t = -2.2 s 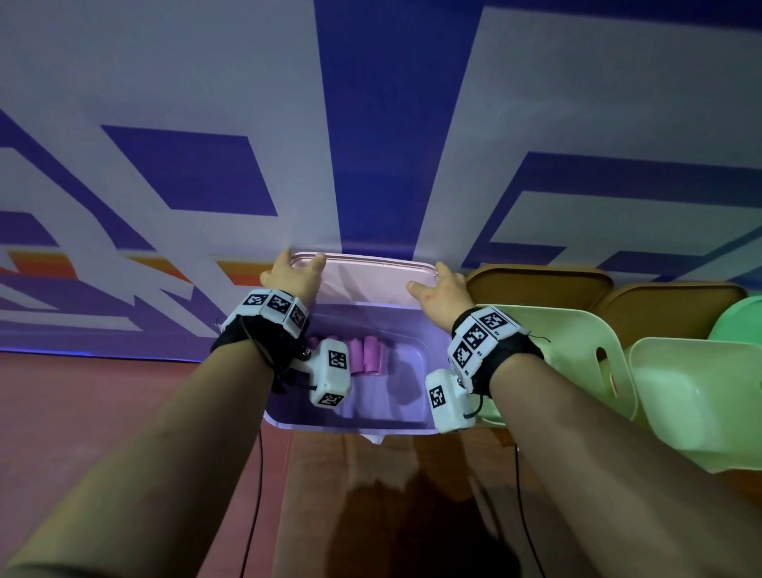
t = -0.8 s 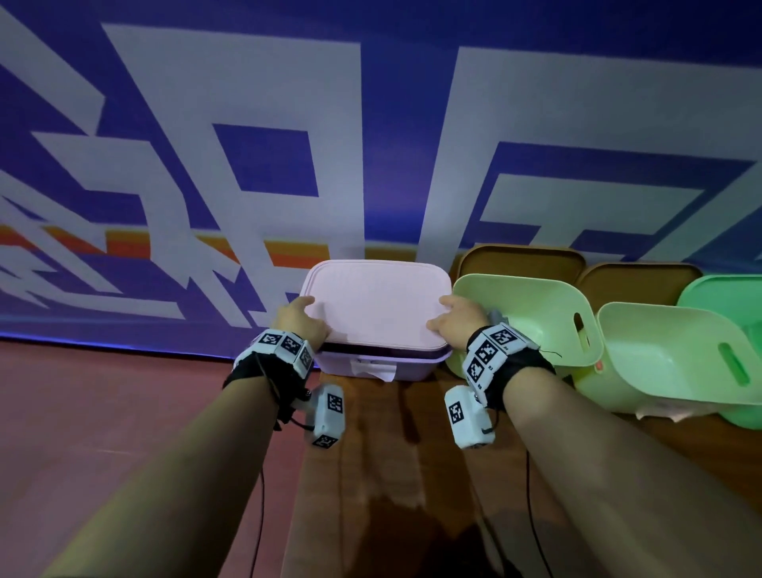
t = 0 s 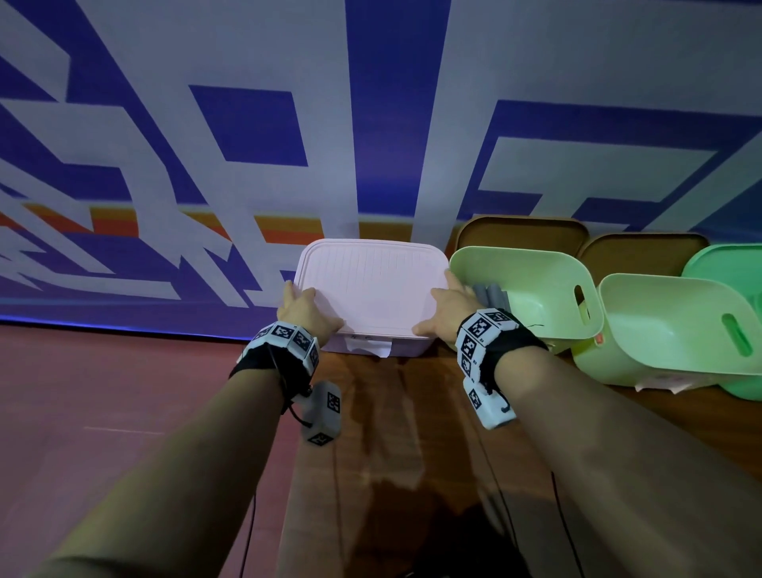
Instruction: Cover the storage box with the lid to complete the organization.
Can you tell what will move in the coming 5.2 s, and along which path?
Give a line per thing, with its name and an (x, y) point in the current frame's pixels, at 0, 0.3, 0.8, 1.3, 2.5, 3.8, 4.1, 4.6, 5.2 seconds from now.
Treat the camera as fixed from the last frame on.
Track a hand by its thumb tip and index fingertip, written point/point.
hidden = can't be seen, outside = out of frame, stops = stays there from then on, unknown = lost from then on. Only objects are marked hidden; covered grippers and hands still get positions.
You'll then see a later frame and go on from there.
pale pink lid: (371, 286) (371, 286) (372, 286) (372, 286) (356, 284) stops
brown lid: (522, 237) (522, 237) (522, 237) (522, 237) (522, 237) (525, 235) (520, 235) (528, 238) (538, 262)
left hand: (342, 320)/(312, 294) (360, 321)/(321, 289) (367, 322)/(326, 275) (367, 322)/(326, 276) (436, 245)/(405, 225) (499, 220)/(459, 216) (494, 213)/(457, 226) (488, 221)/(484, 237) (521, 280)/(480, 262)
right hand: (414, 328)/(433, 295) (410, 333)/(432, 276) (410, 333)/(430, 272) (408, 335)/(432, 273) (500, 254)/(501, 254) (564, 236)/(581, 221) (560, 236)/(575, 222) (567, 226)/(574, 253) (571, 272)/(586, 252)

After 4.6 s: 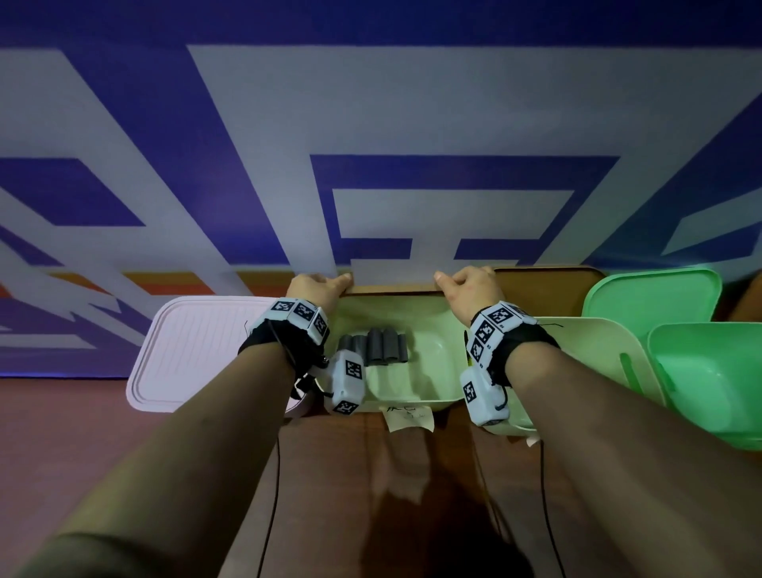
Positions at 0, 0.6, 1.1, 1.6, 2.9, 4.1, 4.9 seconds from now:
brown lid: (393, 290) (398, 320) (391, 345) stops
left hand: (349, 273)/(345, 292) (372, 345)/(341, 320) (366, 389)/(334, 344) (365, 396)/(341, 353) (386, 389)/(355, 350) (387, 395)/(357, 325) (382, 394)/(359, 318)
right hand: (437, 273)/(448, 301) (433, 329)/(462, 299) (424, 365)/(462, 332) (429, 365)/(464, 330) (428, 370)/(459, 335) (411, 386)/(452, 316) (404, 392)/(437, 329)

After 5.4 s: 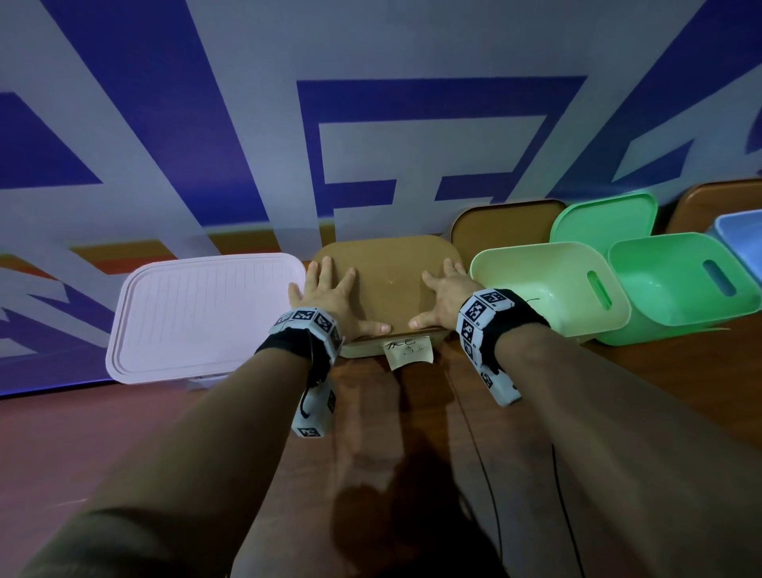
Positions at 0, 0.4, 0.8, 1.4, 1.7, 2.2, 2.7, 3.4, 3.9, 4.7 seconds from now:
brown lid: (506, 226) (506, 226) (506, 226) (506, 226) (506, 226) (506, 226) (516, 229) (520, 228) (528, 223) (521, 220)
left hand: (389, 330)/(353, 266) (388, 331)/(352, 266) (387, 330)/(348, 273) (518, 243)/(485, 224) (563, 210)/(526, 200) (520, 189)/(490, 189) (493, 202)/(462, 202) (501, 201)/(474, 212) (512, 201)/(487, 208) (512, 198)/(483, 211)
right hand: (408, 326)/(426, 270) (408, 326)/(426, 270) (407, 323)/(424, 269) (558, 239)/(550, 236) (613, 208)/(605, 220) (617, 183)/(603, 197) (574, 194)/(567, 198) (576, 203)/(574, 203) (580, 200)/(585, 200) (572, 182)/(570, 209)

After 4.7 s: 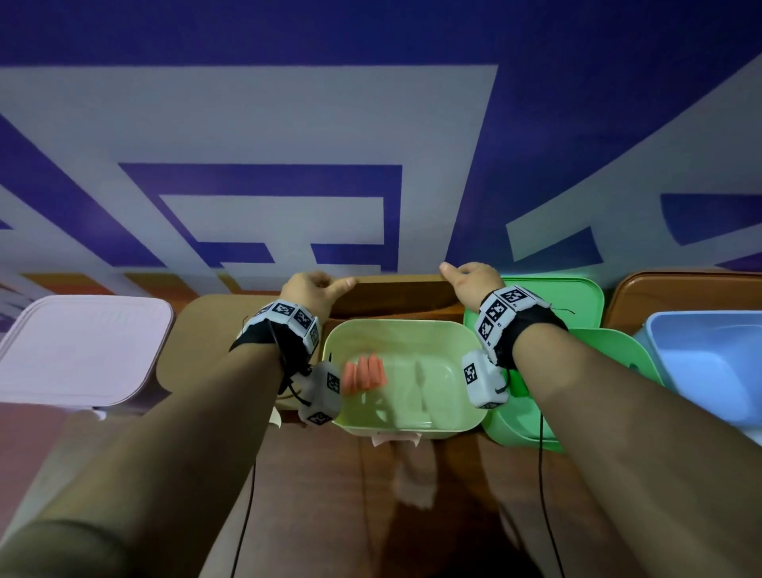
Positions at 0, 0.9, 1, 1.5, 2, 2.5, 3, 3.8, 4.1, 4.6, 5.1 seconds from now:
brown lid: (393, 293) (387, 333) (389, 337) (395, 363) (398, 369) (397, 372) (396, 375) (394, 375) stops
left hand: (354, 274)/(340, 281) (337, 373)/(323, 337) (345, 377)/(322, 339) (368, 391)/(338, 350) (374, 399)/(342, 363) (377, 409)/(350, 361) (378, 417)/(354, 362) (386, 418)/(360, 353) (382, 417)/(357, 349) stops
right hand: (440, 261)/(449, 287) (445, 342)/(454, 315) (446, 347)/(455, 319) (447, 376)/(463, 346) (448, 383)/(462, 349) (448, 386)/(465, 350) (450, 382)/(470, 351) (418, 398)/(458, 352) (412, 402)/(452, 351) (406, 410)/(449, 352) (405, 415)/(446, 352)

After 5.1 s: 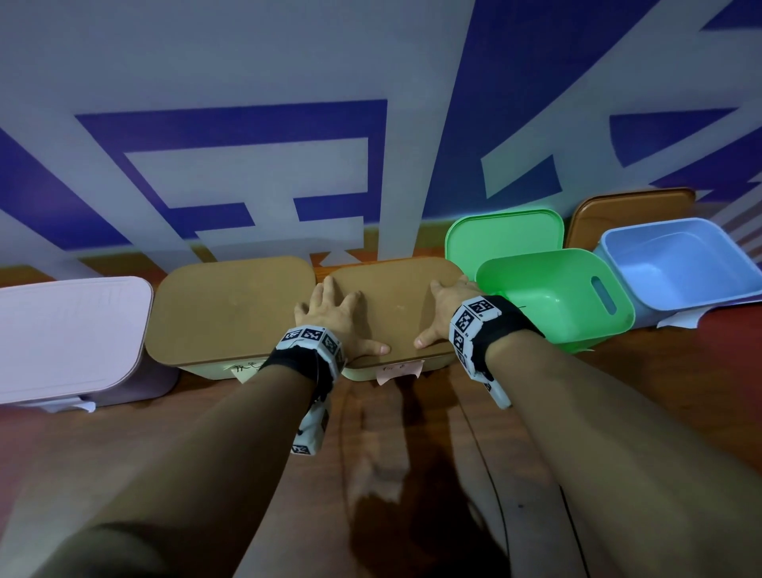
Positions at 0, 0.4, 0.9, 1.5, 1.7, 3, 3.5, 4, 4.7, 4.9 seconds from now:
green lid: (504, 237) (504, 237) (504, 237) (504, 237) (504, 237) (511, 236) (513, 238) (533, 238) (559, 279) (555, 284)
left hand: (389, 349)/(357, 292) (389, 349)/(357, 290) (387, 349)/(356, 290) (444, 291)/(411, 277) (526, 257)/(492, 258) (491, 209)/(449, 222) (485, 210)/(463, 240) (496, 237)/(477, 250) (544, 307)/(493, 293) (551, 317)/(494, 303)
right hand: (413, 346)/(439, 288) (411, 347)/(436, 287) (410, 343)/(437, 293) (501, 295)/(502, 300) (590, 259)/(586, 267) (536, 218)/(552, 206) (543, 211)/(554, 225) (566, 224)/(591, 231) (611, 285)/(607, 254) (603, 295)/(601, 261)

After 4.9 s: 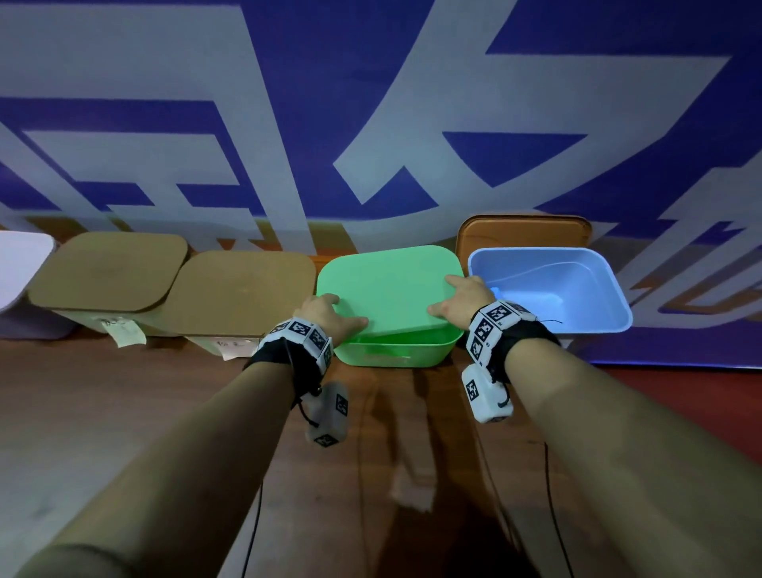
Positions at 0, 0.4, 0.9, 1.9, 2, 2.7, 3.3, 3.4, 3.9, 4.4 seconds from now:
left hand: (369, 318)/(334, 301) (372, 331)/(333, 296) (373, 342)/(340, 302) (385, 334)/(347, 292) (384, 343)/(354, 286) (383, 344)/(365, 286) (382, 342)/(364, 285) (383, 339)/(364, 285) (384, 336)/(365, 281) (376, 302)/(354, 275)
right hand: (430, 306)/(449, 275) (427, 317)/(450, 276) (428, 326)/(452, 283) (408, 333)/(437, 280) (407, 336)/(436, 282) (409, 340)/(436, 283) (406, 335)/(435, 282) (405, 335)/(435, 282) (400, 333)/(435, 282) (410, 309)/(437, 278)

